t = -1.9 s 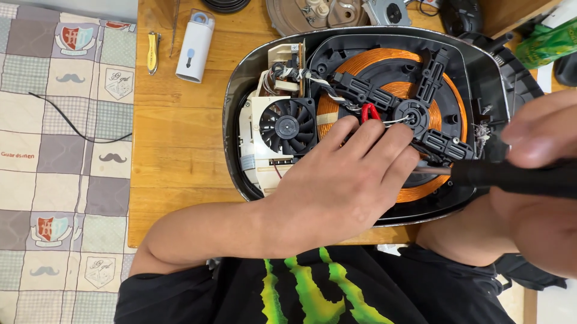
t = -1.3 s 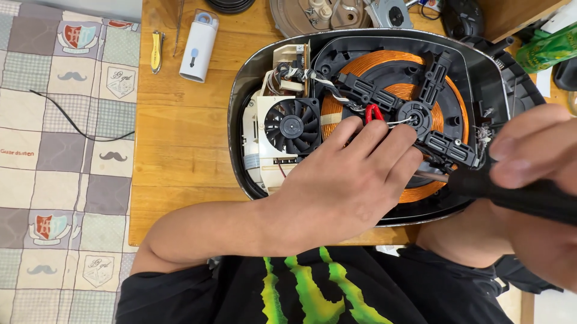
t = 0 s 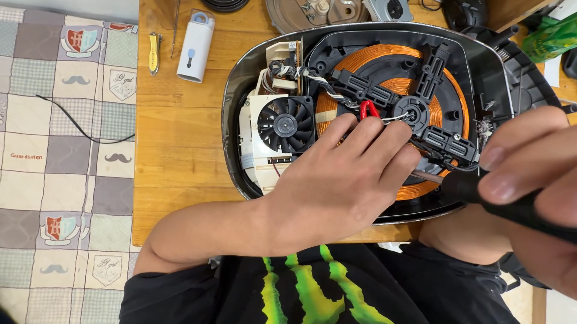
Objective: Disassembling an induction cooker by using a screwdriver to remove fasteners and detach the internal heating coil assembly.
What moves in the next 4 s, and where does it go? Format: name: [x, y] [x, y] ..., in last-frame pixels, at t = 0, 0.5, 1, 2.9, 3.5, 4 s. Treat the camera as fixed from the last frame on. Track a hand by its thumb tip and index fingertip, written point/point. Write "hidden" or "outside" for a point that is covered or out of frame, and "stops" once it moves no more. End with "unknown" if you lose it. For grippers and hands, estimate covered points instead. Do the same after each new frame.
black-handled screwdriver: [492, 195] [494, 194] [495, 194] [494, 169] [494, 164] hidden
left hand: [392, 157]/[394, 157] [404, 161]/[395, 156] [408, 162]/[392, 156] [399, 158]/[388, 157] stops

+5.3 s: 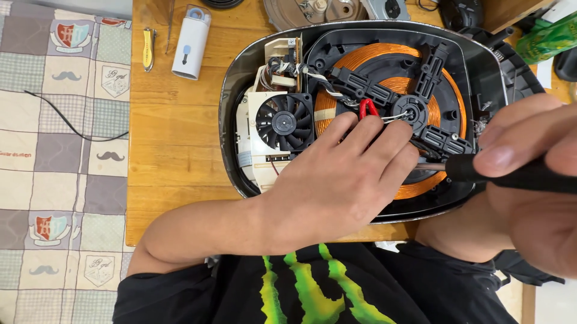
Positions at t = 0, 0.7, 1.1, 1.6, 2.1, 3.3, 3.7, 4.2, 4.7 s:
black-handled screwdriver: [494, 176] [496, 168] [495, 166] [493, 165] [491, 158] [494, 161] [495, 159] [495, 163] [496, 170]
right hand: [550, 235]/[526, 160] [561, 234]/[535, 161] outside/[556, 173] outside/[550, 177] [573, 245]/[545, 173] [534, 251]/[509, 183] [572, 245]/[541, 177] [542, 250]/[515, 184] [541, 258]/[515, 193]

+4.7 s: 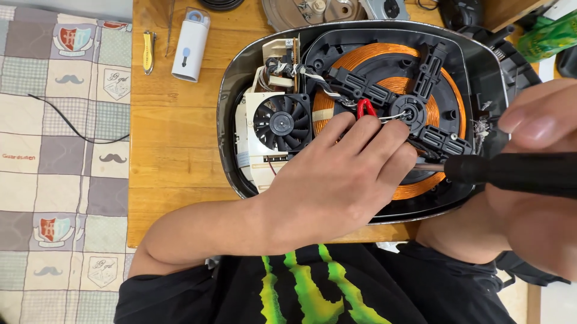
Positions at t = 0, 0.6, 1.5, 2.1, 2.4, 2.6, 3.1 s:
right hand: [540, 259]/[513, 194] [548, 256]/[519, 191] [566, 230]/[536, 170] [557, 230]/[526, 172] [559, 232]/[529, 176] [539, 251]/[510, 194] [555, 240]/[525, 184]

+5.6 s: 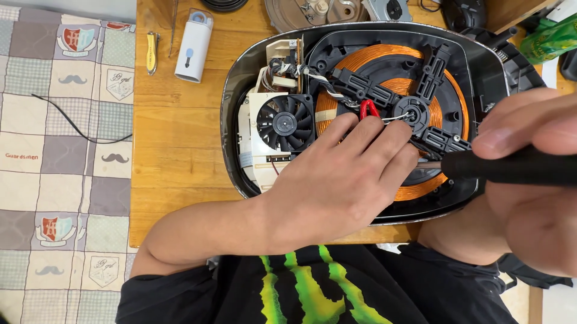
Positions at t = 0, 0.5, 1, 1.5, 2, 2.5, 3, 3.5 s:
right hand: [558, 165]/[570, 188] [566, 169]/[572, 182] [567, 186]/[568, 191] [557, 205]/[552, 199] [573, 205]/[562, 187] outside/[563, 195] outside/[560, 178] outside/[554, 186]

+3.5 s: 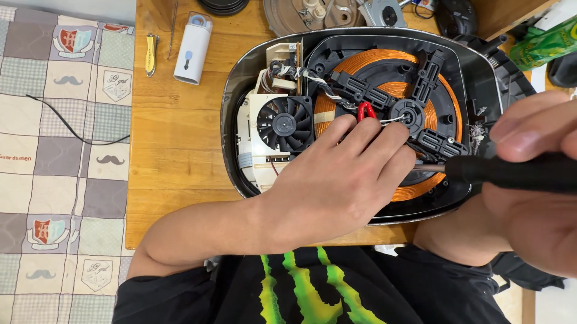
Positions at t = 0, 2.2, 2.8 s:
black-handled screwdriver: [494, 172] [496, 190] [496, 182]
right hand: outside/[551, 185] outside/[515, 169] outside/[547, 170]

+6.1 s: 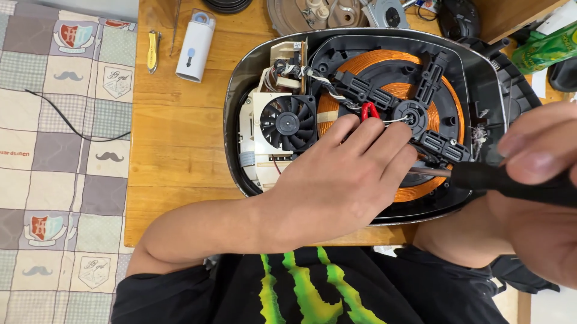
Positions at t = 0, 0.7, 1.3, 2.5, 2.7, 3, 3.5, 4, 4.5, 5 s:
black-handled screwdriver: hidden [500, 186] [499, 176] [496, 180] stops
left hand: [389, 155]/[389, 159] [396, 155]/[392, 158] [390, 154]/[389, 164] [398, 170]/[383, 169] [393, 167]/[384, 169] [386, 162]/[388, 165] [395, 167]/[385, 166] [393, 169]/[384, 166] [390, 164]/[383, 168] [391, 163]/[388, 165]

